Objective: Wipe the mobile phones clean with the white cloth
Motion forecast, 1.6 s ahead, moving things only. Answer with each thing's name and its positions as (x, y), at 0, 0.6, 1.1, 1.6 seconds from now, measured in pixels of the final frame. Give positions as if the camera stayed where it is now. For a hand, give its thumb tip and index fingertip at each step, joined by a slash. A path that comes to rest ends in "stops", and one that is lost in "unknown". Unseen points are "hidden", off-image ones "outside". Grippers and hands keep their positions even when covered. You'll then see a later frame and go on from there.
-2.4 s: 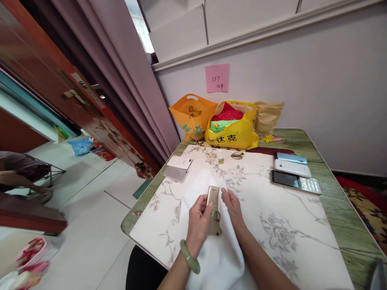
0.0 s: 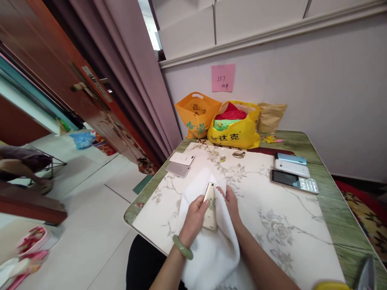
gold smartphone with ring holder: (210, 206) (212, 202) (205, 199) (200, 192)
white cloth: (213, 240) (213, 239) (213, 235) (213, 231)
left hand: (211, 200)/(210, 206) (214, 199)/(212, 204) (196, 188)/(200, 193) (193, 191)/(192, 190)

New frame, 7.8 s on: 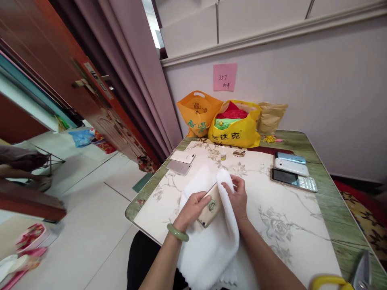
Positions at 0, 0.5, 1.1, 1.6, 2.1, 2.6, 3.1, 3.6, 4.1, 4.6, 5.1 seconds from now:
gold smartphone with ring holder: (210, 205) (208, 198) (215, 191) (216, 201) (216, 201) (214, 199) (200, 189) (219, 202) (206, 190) stops
white cloth: (212, 236) (214, 231) (218, 225) (215, 229) (213, 229) (214, 231) (210, 233) (211, 231) (210, 234) (212, 230) (212, 230)
left hand: (213, 197)/(211, 205) (205, 192)/(207, 196) (209, 184)/(214, 187) (213, 191)/(216, 200) (214, 193)/(213, 203) (211, 191)/(213, 198) (195, 189)/(202, 191) (218, 196)/(213, 206) (201, 189)/(206, 196) (206, 190)/(210, 195) (202, 188)/(211, 190)

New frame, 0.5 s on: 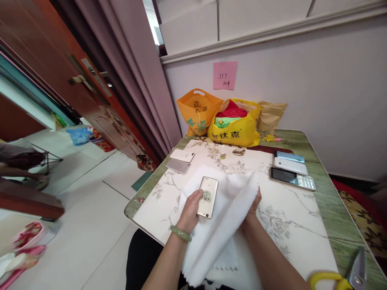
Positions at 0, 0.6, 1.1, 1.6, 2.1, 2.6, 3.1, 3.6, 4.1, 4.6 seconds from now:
gold smartphone with ring holder: (207, 197) (214, 189) (216, 200) (215, 200) (213, 198) (199, 187) (218, 201) (205, 189) stops
left hand: (205, 190)/(207, 194) (209, 183)/(213, 186) (213, 190)/(215, 198) (214, 192)/(212, 202) (210, 190)/(213, 197) (194, 187)/(202, 189) (218, 194)/(213, 205) (201, 187)/(206, 194) (205, 189)/(210, 193) (201, 186)/(210, 188)

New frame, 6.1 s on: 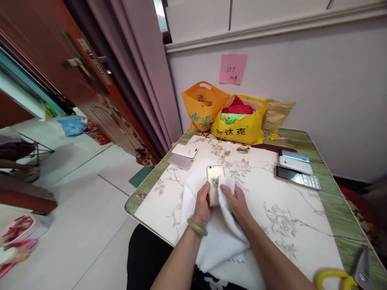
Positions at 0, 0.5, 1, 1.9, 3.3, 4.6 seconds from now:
gold smartphone with ring holder: (215, 185) (214, 187) (220, 192) (205, 184) (219, 193) (221, 184)
left hand: (210, 183)/(218, 182) (211, 183)/(217, 183) (217, 186)/(220, 195) (201, 184)/(209, 187) (213, 186)/(215, 189) (212, 186)/(214, 189)
right hand: (223, 186)/(221, 187) (226, 184)/(221, 191) (225, 183)/(224, 188) (216, 191)/(216, 188) (235, 179)/(235, 179) (248, 178)/(236, 183)

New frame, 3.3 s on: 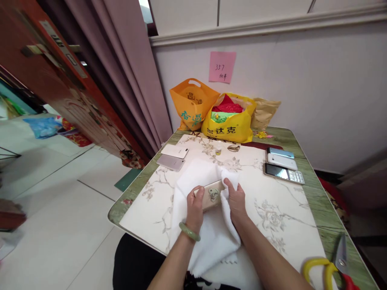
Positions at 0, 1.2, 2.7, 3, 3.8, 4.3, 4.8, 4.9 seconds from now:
gold smartphone with ring holder: (210, 195) (212, 185) (203, 182) (203, 192) (203, 193) (218, 192) (210, 187) (205, 183)
left hand: (204, 188)/(206, 191) (203, 188)/(205, 191) (205, 190)/(209, 202) (190, 187)/(199, 194) (196, 184)/(199, 189) (211, 195)/(208, 203) (206, 187)/(209, 195) (202, 186)/(206, 193)
right hand: (226, 179)/(226, 179) (239, 177)/(227, 183) (221, 182)/(218, 183) (219, 183)/(217, 185) (216, 184)/(219, 181) (230, 178)/(226, 182) (218, 183)/(216, 188) (213, 187)/(212, 190)

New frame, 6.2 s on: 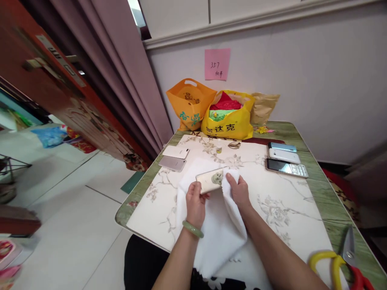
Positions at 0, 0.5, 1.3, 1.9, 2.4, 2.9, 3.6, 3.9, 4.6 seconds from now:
gold smartphone with ring holder: (211, 180) (201, 183) (203, 188) (207, 191) (209, 193) (204, 188) (210, 186) (211, 184) (207, 187)
white cloth: (216, 221) (213, 224) (215, 230) (213, 230) (211, 226) (211, 223) (212, 226) (211, 223) (211, 215)
left hand: (201, 183)/(203, 182) (201, 185)/(203, 180) (203, 186)/(205, 182) (205, 187)/(208, 182) (210, 188)/(212, 191) (204, 187)/(205, 185) (211, 193)/(205, 176) (214, 198)/(206, 175) (198, 185)/(201, 182)
right hand: (227, 175)/(227, 176) (221, 180)/(217, 183) (216, 186)/(219, 193) (215, 186)/(217, 192) (215, 184)/(216, 188) (213, 188)/(214, 191) (218, 185)/(218, 186) (219, 184)/(218, 185) (223, 178)/(224, 179)

